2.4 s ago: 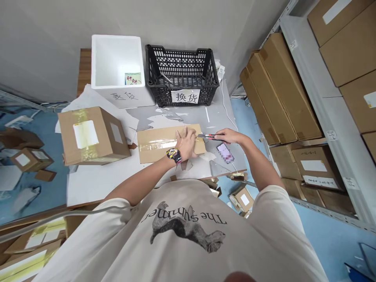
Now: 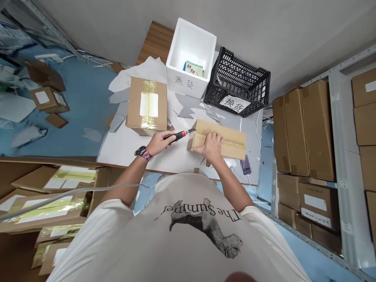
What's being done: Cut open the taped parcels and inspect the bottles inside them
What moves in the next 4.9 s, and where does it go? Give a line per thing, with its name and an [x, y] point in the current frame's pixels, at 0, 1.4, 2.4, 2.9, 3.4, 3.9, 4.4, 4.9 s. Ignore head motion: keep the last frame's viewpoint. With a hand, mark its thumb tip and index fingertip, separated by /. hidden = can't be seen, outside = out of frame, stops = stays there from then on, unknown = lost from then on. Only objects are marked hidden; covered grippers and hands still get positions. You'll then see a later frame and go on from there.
red and black utility knife: [176, 136] [178, 144] [161, 154] [170, 150] stops
left hand: [177, 137]/[177, 137] [175, 148]/[179, 141] [178, 147]/[183, 141] [214, 137]/[215, 140] [209, 145]/[202, 140] [199, 148]/[201, 125] [197, 157]/[198, 131] [195, 169]/[200, 141]
right hand: [191, 147]/[204, 137] [209, 134]/[211, 123] [212, 143]/[212, 144] [220, 153]/[218, 153] [217, 146]/[223, 152] [229, 151]/[238, 130] [228, 141]/[236, 124] [233, 134]/[232, 128]

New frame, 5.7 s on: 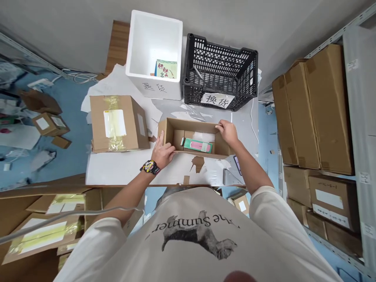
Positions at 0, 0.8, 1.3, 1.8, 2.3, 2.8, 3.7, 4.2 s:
long brown cardboard box: [196, 139] [197, 135] [194, 128] [200, 133] stops
small green and pink product box: [198, 146] [191, 138] [223, 131] [192, 172] [187, 168] [185, 168] [185, 166] [185, 169]
left hand: [175, 153]/[173, 154] [176, 155]/[176, 153] [180, 149]/[178, 141] [191, 175]/[186, 161] [188, 170]/[184, 160] [187, 170]/[184, 160] [189, 170]/[186, 159] [189, 169]/[187, 159]
right hand: [217, 126]/[217, 127] [195, 146]/[194, 135] [218, 137]/[232, 119] [189, 176]/[197, 161] [190, 172]/[189, 163] [187, 170]/[186, 165] [192, 169]/[190, 163] [190, 176]/[190, 165]

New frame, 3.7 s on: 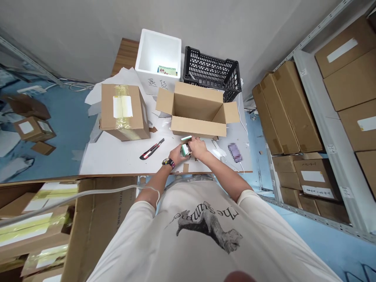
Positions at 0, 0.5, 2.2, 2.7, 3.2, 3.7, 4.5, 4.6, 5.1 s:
small green and pink product box: [186, 148] [187, 148] hidden hidden [183, 173] [183, 173] [190, 149] [188, 147] [184, 151]
pale green bottle: hidden [191, 145] [180, 148] [186, 146] [184, 151] [193, 155] [205, 147] [202, 145] [196, 146]
left hand: [189, 156]/[185, 147] [189, 156]/[186, 147] [166, 167]/[170, 151] [161, 165]/[176, 148] [178, 172]/[171, 150] [190, 172]/[185, 151] [187, 157]/[191, 145] [187, 156]/[189, 146] [187, 157]/[187, 147]
right hand: [192, 151]/[190, 146] [192, 151]/[191, 141] [185, 143]/[185, 127] [195, 129]/[196, 122] [196, 144]/[195, 124] [200, 154]/[201, 134] [208, 145]/[214, 136] [206, 144]/[212, 136] [200, 142]/[206, 136]

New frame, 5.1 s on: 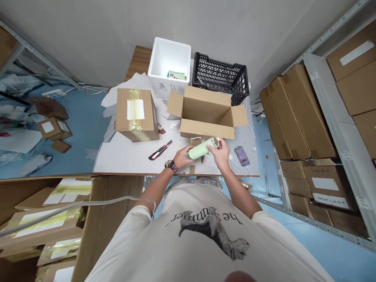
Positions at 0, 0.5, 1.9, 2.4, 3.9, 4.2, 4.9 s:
long brown cardboard box: [207, 114] [207, 114] [207, 114] [207, 114] [206, 112] [204, 120] [254, 149]
small green and pink product box: [192, 153] [192, 152] [197, 150] [197, 150] [209, 82] stops
left hand: [194, 159]/[194, 149] [194, 159]/[193, 148] [195, 157]/[195, 149] [196, 158]/[196, 146] [172, 98]/[171, 105] [173, 114]/[172, 116] [211, 123]/[211, 122]
right hand: [207, 144]/[213, 139] [200, 151]/[206, 140] [201, 151]/[201, 144] [200, 158]/[198, 150] [243, 109]/[240, 112] unknown

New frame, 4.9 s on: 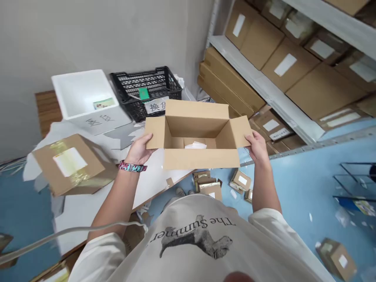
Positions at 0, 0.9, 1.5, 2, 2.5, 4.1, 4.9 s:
cardboard box with yellow tape and white labels: [75, 164] [75, 164] [75, 164] [74, 177] [95, 167] [162, 153] [154, 137]
left hand: [155, 133]/[157, 132] [213, 171]/[210, 165] outside [74, 204]/[71, 206] [82, 188]/[80, 192] [161, 160]/[153, 150] [129, 171]/[130, 161]
right hand: [244, 136]/[245, 130] [242, 158]/[240, 153] [103, 242]/[104, 235] [97, 177]/[104, 172] [111, 143]/[118, 143] [186, 145]/[182, 151] [197, 127]/[186, 131]

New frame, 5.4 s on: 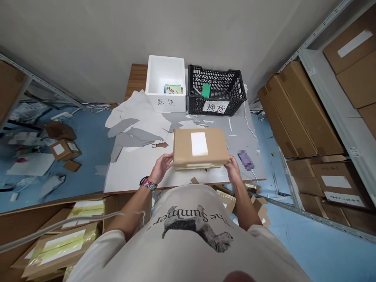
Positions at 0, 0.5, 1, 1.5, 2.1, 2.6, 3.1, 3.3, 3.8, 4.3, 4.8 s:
red and black utility knife: hidden hidden [161, 161] [203, 149] [189, 149] [188, 151] [214, 152] [228, 153] [233, 152] [237, 152] [227, 153]
left hand: [166, 154]/[174, 154] [168, 156]/[175, 157] [168, 157]/[165, 159] [170, 147]/[177, 150] [184, 158]/[182, 143] [185, 160]/[182, 144] [184, 160]/[181, 145] [183, 161]/[179, 145] [183, 159]/[179, 145] [184, 159]/[182, 145] [208, 152]/[210, 138]
right hand: [225, 160]/[222, 155] [224, 158]/[219, 158] [224, 160]/[222, 159] [198, 142]/[198, 140] [193, 150]/[190, 151] [190, 154]/[189, 152] [218, 154]/[216, 155] [232, 155]/[226, 154] [235, 155]/[228, 152] [241, 156]/[234, 152] [227, 149]/[225, 149]

